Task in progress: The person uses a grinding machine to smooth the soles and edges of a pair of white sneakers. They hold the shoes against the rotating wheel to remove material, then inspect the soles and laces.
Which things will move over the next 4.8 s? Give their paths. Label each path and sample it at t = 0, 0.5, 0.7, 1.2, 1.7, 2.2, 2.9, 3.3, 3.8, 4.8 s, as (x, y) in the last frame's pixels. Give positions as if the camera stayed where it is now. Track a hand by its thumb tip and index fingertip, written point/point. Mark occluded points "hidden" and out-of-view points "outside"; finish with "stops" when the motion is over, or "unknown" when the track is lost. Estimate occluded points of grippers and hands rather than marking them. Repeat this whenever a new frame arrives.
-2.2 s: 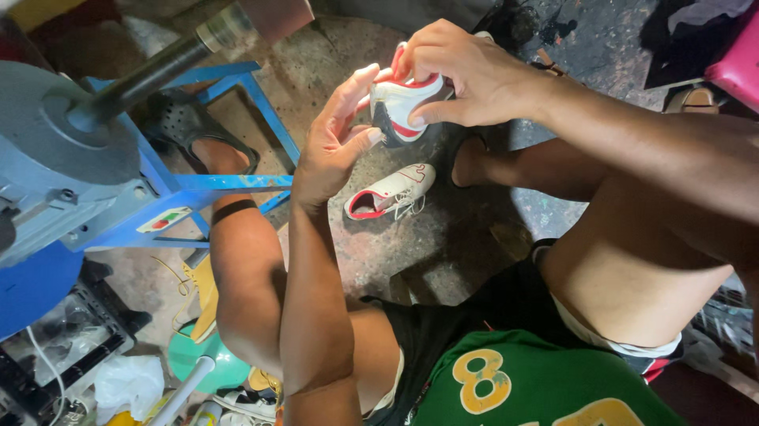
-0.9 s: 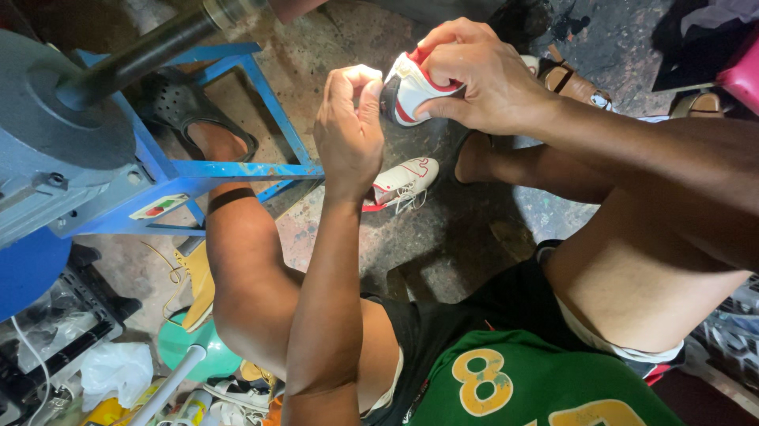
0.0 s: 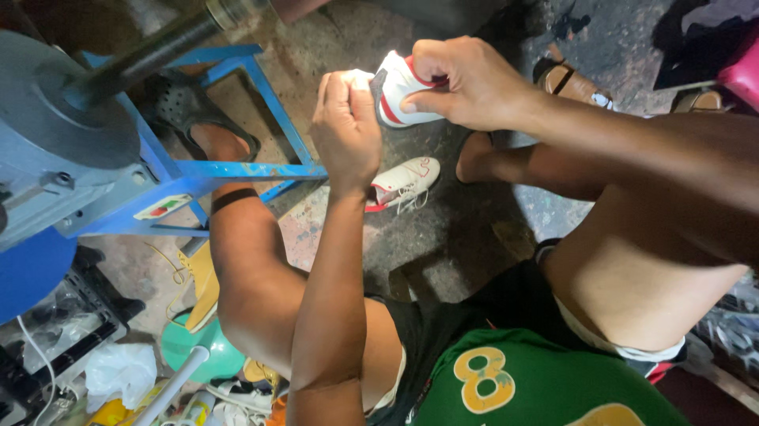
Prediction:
white sneaker with red trim and black sole: (406, 90) (405, 70) (396, 65) (378, 53) (385, 50) (395, 53) (405, 61) (418, 93) (399, 82) (361, 51)
left hand: (363, 82)/(364, 81) (355, 81)/(352, 68) (354, 82)/(343, 65) (390, 98)/(349, 53) (411, 100)/(360, 54) (422, 100)/(369, 57) (421, 95)/(378, 63) (386, 88)/(349, 54) (344, 80)/(324, 59) (392, 78)/(347, 58)
right hand: (410, 105)/(435, 82) (399, 58)/(386, 53) (396, 55)/(384, 51) (407, 70)/(401, 48) (413, 86)/(407, 50) (421, 80)/(414, 59) (414, 56)/(412, 55) (405, 69)/(407, 71) (394, 109)/(394, 23) (408, 46)/(410, 30)

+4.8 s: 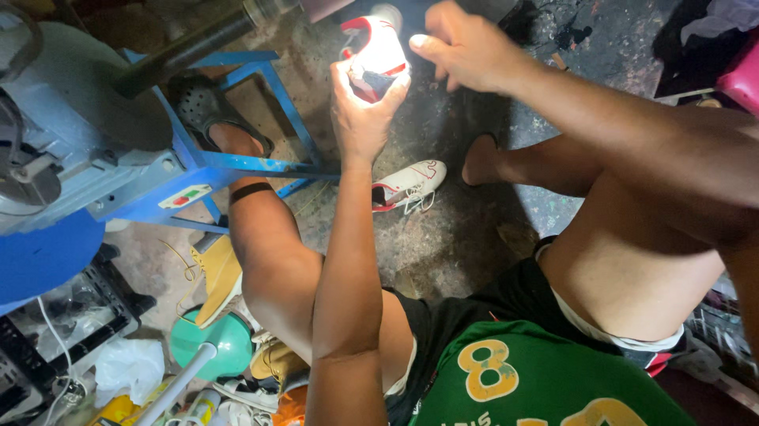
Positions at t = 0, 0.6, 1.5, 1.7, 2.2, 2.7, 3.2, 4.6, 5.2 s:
white sneaker with red trim and black sole: (377, 53) (408, 14) outside outside outside outside stops
left hand: (405, 78)/(364, 60) (366, 56)/(368, 20) (332, 46)/(349, 33) (329, 39)/(353, 32) (325, 42)/(345, 30) (328, 41)/(346, 29) (335, 38)/(352, 23) (332, 43)/(346, 26) (335, 45)/(336, 27)
right hand: (420, 50)/(422, 36) (413, 51)/(397, 57) (388, 29)/(372, 48) (384, 26)/(367, 45) (378, 19)/(364, 42) (381, 18)/(366, 42) (384, 14)/(368, 37) (390, 15)/(375, 36) (392, 18)/(378, 38)

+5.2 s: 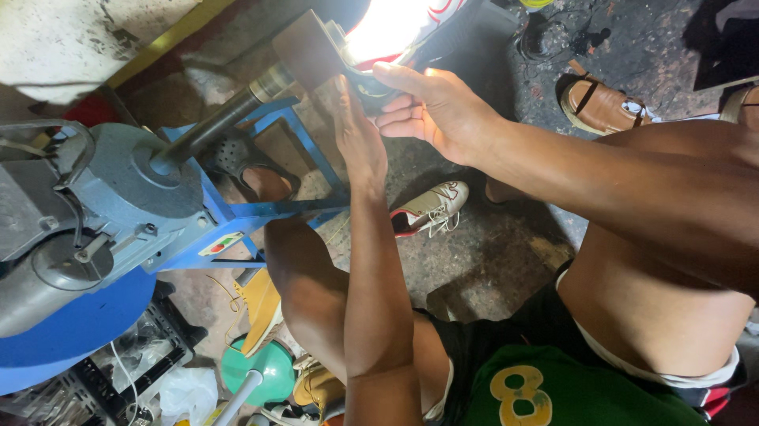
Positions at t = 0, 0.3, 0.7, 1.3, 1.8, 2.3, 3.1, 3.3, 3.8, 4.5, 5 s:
white sneaker with red trim and black sole: (396, 31) (393, 37) (391, 37) (391, 77) (391, 112) (396, 124) (371, 98) (364, 92) (361, 87) stops
left hand: (342, 93)/(343, 74) (345, 88)/(344, 71) (356, 95)/(345, 72) (351, 87)/(369, 82) (369, 106)/(382, 103) (379, 117)/(386, 114) (362, 115)/(348, 81) (342, 109)/(337, 78) (331, 103)/(333, 73) (327, 102)/(333, 70) (340, 102)/(334, 70)
right hand: (387, 70)/(379, 85) (392, 72)/(381, 84) (391, 66)/(379, 83) (413, 87)/(388, 119) (425, 103)/(421, 99) (402, 120)/(399, 111) (371, 80)/(373, 58) (359, 77)/(361, 52) (351, 62)/(360, 48) (352, 61)/(357, 51) (360, 63)/(361, 56)

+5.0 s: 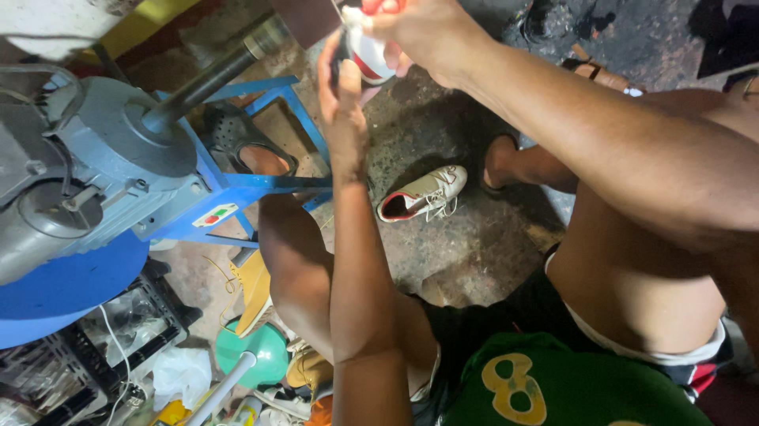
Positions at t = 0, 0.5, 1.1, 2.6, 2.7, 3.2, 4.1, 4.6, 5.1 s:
white sneaker with red trim and black sole: (368, 50) (368, 50) (371, 52) (372, 50) (369, 48) (366, 49) (383, 78) (423, 140) (451, 127)
left hand: (347, 64)/(341, 34) (373, 71)/(342, 37) (346, 65)/(344, 35) (342, 61)/(344, 30) (342, 62)/(345, 31) (340, 63)/(343, 35) (373, 110)/(347, 80) (220, 218)/(223, 200) (342, 169)/(346, 175)
right hand: (368, 26)/(369, 19) (366, 30)/(371, 24) (367, 27)/(366, 26) (367, 20)/(369, 35) (368, 21)/(370, 36) (364, 19)/(366, 33) (372, 59)/(371, 68) (422, 61)/(422, 103) (445, 56)/(445, 92)

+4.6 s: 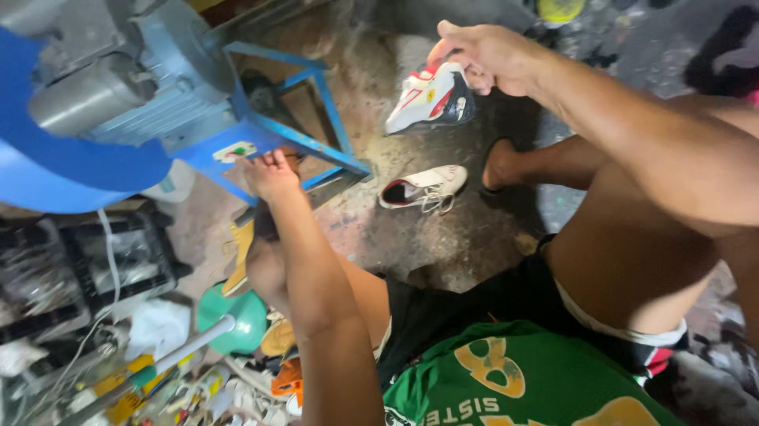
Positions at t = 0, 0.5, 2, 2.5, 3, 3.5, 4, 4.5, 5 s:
white sneaker with red trim and black sole: (432, 99) (458, 96) (444, 131) (437, 127) (436, 128) (434, 127) (432, 124) (431, 131) (424, 125)
left hand: (230, 159)/(235, 145) (352, 137)/(354, 144) (441, 127)/(438, 103) (428, 117)/(429, 104) (433, 118)/(428, 102) (389, 104)/(426, 102) (396, 104)/(404, 93) (400, 107)/(404, 101) (401, 100)/(405, 108)
right hand: (443, 23)/(436, 65) (464, 27)/(458, 62) (467, 54)/(456, 56) (453, 93)/(438, 70) (451, 93)/(436, 78) (442, 86)/(438, 67) (445, 95)/(429, 76) (446, 96)/(441, 84) (423, 101)/(416, 95)

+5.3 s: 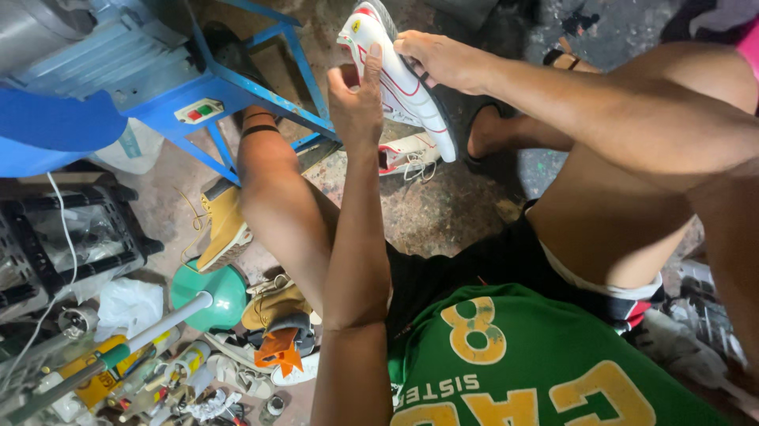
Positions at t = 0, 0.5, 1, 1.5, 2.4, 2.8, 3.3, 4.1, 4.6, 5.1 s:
white sneaker with red trim and black sole: (398, 80) (383, 86) (370, 76) (368, 80) (350, 38) (349, 20) (341, 19) stops
left hand: (376, 53)/(358, 67) (352, 53)/(352, 46) (224, 128)/(233, 126) (215, 118)/(230, 106) outside/(336, 8) outside outside outside outside outside
right hand: (400, 46)/(398, 61) (368, 71)/(377, 74) (354, 69)/(362, 69) (351, 73)/(364, 70) outside/(349, 21) outside/(346, 5) outside outside outside outside

